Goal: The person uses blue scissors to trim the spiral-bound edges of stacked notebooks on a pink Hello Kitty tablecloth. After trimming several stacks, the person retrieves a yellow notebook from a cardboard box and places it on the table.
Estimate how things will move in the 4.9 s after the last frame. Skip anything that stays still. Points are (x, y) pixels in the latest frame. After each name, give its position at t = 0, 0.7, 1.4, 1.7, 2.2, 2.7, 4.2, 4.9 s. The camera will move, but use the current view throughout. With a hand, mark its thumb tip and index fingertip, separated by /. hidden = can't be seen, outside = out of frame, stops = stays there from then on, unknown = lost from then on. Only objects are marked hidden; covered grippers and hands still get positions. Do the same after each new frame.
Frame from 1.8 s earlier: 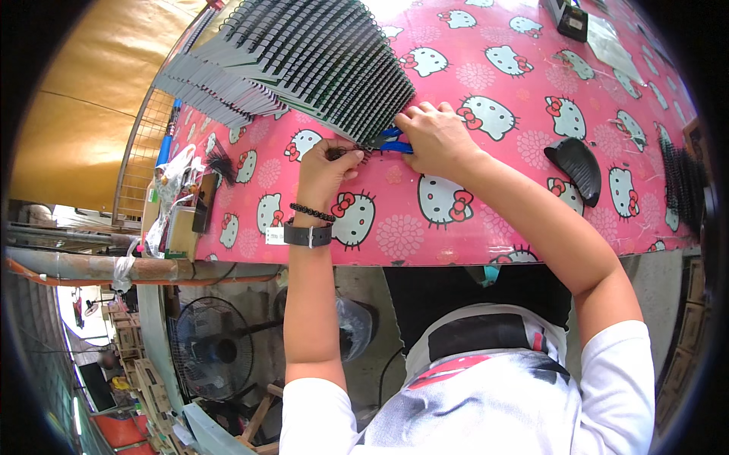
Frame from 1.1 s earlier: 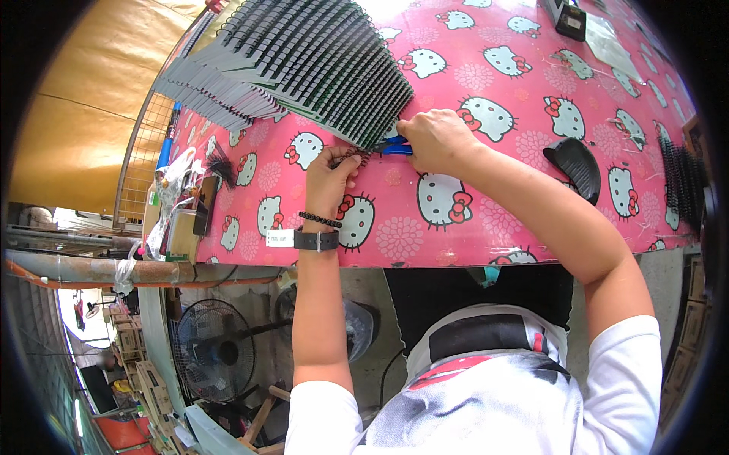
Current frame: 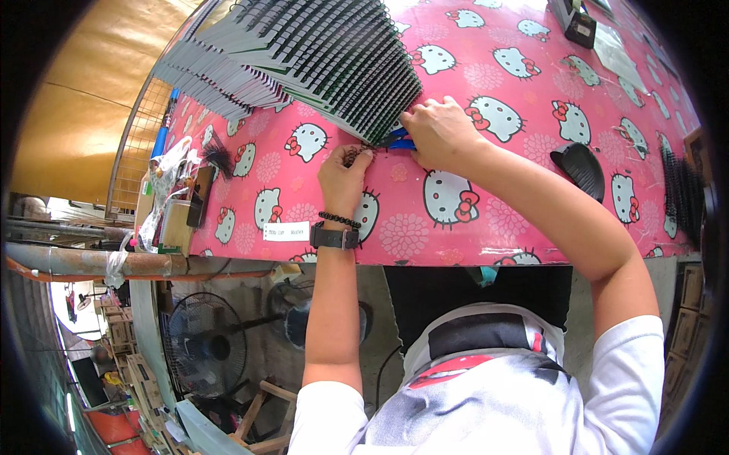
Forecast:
blue-handled cutters: (396, 140) (398, 142) (397, 144) (452, 129) (461, 104) (462, 84) (336, 64) (334, 66)
black spiral coil offcuts: (352, 156) (356, 156) (352, 165) (247, 304) hidden hidden hidden hidden
left hand: (367, 152)/(361, 153) (369, 150)/(363, 153) (357, 162)/(350, 158) (249, 300)/(244, 297) (232, 284)/(215, 286) outside outside outside
right hand: (420, 148)/(415, 126) (427, 147)/(424, 138) (426, 153)/(418, 136) (463, 138)/(460, 115) (453, 118)/(452, 110) (452, 101)/(446, 64) (338, 45)/(307, 67) (346, 89)/(328, 36)

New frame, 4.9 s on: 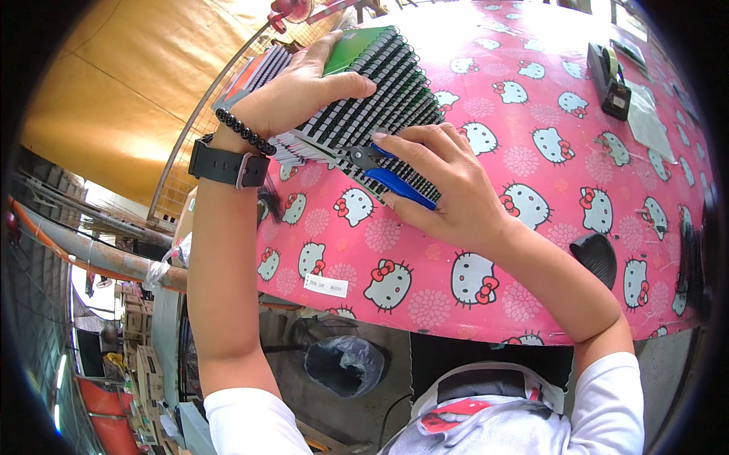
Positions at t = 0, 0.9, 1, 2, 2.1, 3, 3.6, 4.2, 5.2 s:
blue-handled cutters: (390, 172) (393, 180) (393, 183) (391, 179) (393, 185) (406, 191) (404, 186) (401, 187) (396, 201)
left hand: (368, 84)/(342, 39) (368, 103)/(341, 36) (367, 103)/(341, 35) (367, 102)/(341, 37) (367, 104)/(342, 37) (367, 103)/(342, 40) (366, 102)/(341, 40) (370, 103)/(344, 42) (363, 103)/(342, 45)
right hand: (397, 193)/(387, 143) (400, 199)/(386, 155) (401, 197)/(383, 157) (395, 199)/(383, 160) (395, 200)/(382, 164) (412, 206)/(401, 165) (412, 208)/(396, 170) (408, 212)/(396, 185) (396, 216)/(387, 193)

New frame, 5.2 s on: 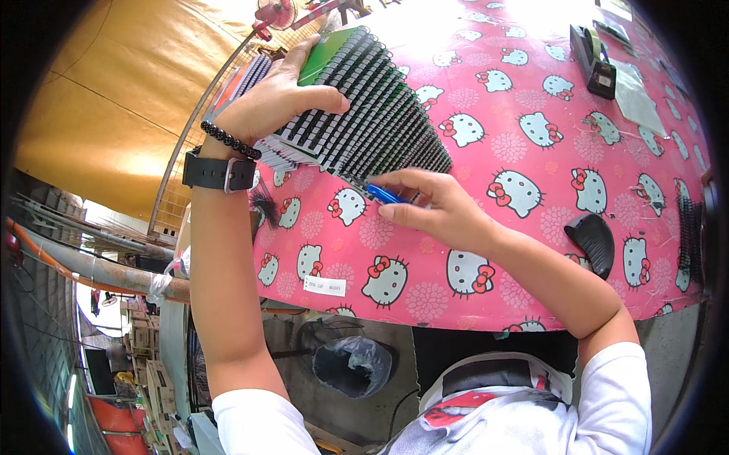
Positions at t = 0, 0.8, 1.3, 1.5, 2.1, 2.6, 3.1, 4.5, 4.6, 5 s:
blue-handled cutters: (384, 196) (395, 198) (406, 209) (400, 201) (407, 208) (408, 204) (416, 212) (416, 203) (414, 205) (421, 212)
right hand: (385, 210)/(375, 189) (392, 214)/(384, 189) (402, 203)/(389, 203) (406, 219)/(393, 180) (415, 223)/(402, 186) (412, 225)/(401, 192) (411, 203)/(403, 209) (425, 221)/(408, 188) (422, 217)/(408, 188) (426, 231)/(415, 196)

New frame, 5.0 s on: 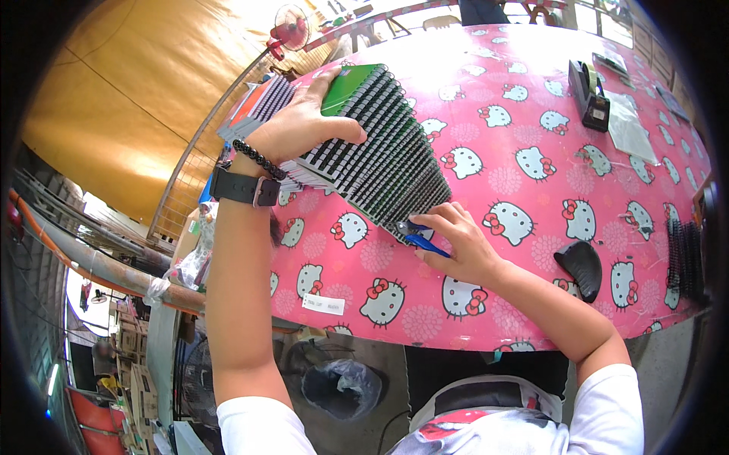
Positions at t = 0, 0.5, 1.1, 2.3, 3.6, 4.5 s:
right hand: (425, 255)/(416, 222) (417, 248)/(411, 239) (424, 250)/(415, 224) (426, 256)/(416, 230) (432, 252)/(427, 239) (431, 266)/(426, 234)

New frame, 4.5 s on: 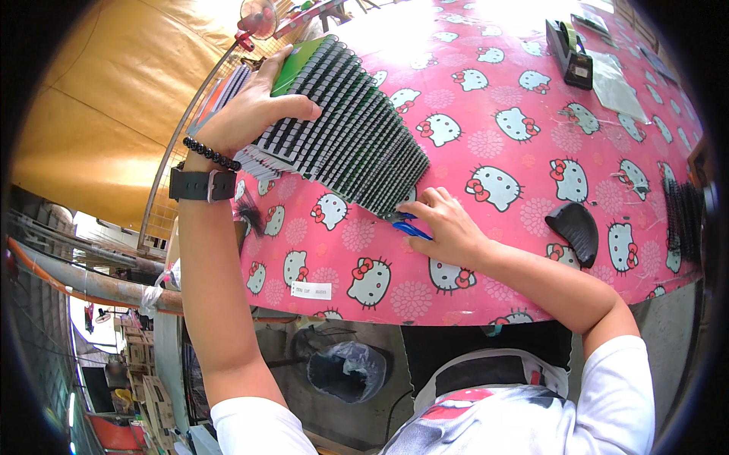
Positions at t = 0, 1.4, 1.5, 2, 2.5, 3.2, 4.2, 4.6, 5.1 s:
blue-handled cutters: (407, 225) (418, 230) (420, 231) (443, 219) (432, 217) (448, 209) (413, 206) (410, 207) (419, 201)
stack of green spiral notebooks: (334, 125) (334, 125) (334, 125) (334, 125) (331, 133) (343, 123) (359, 98) stops
left hand: (314, 109)/(292, 48) (309, 112)/(291, 54) (298, 86)/(274, 52) (289, 205)/(297, 199) (362, 216)/(347, 205) (399, 203)/(369, 192) (337, 147)/(371, 146) stops
right hand: (415, 241)/(405, 208) (404, 221)/(406, 230) (406, 227)/(405, 228) (434, 215)/(424, 224) (429, 211)/(409, 216) (444, 198)/(433, 206) (418, 218)/(406, 189) (413, 216)/(401, 191) (424, 217)/(415, 190)

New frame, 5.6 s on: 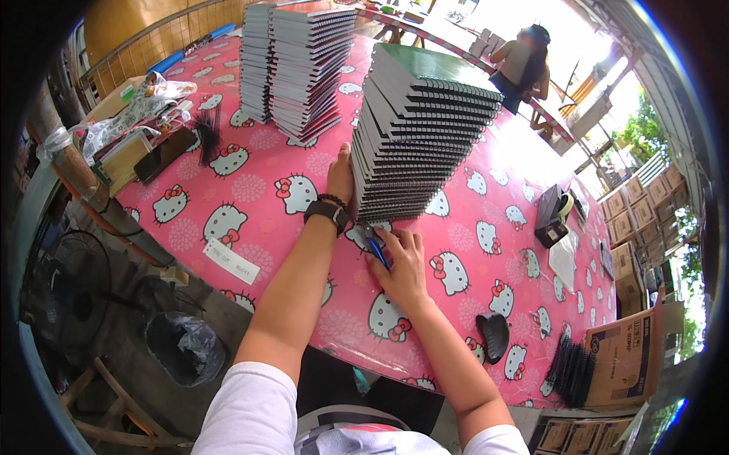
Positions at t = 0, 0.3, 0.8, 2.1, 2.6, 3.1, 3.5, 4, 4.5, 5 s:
blue-handled cutters: (376, 247) (375, 248) (387, 250) (374, 249) (376, 250) (375, 248) (372, 244) (393, 246) (374, 245) (388, 247)
right hand: (372, 257)/(380, 229) (371, 257)/(380, 230) (388, 234)/(378, 243) (371, 256)/(378, 229) (372, 257)/(379, 231) (371, 254)/(377, 229) (373, 252)/(378, 231) (393, 226)/(384, 239) (372, 254)/(381, 232) (377, 235)/(378, 238)

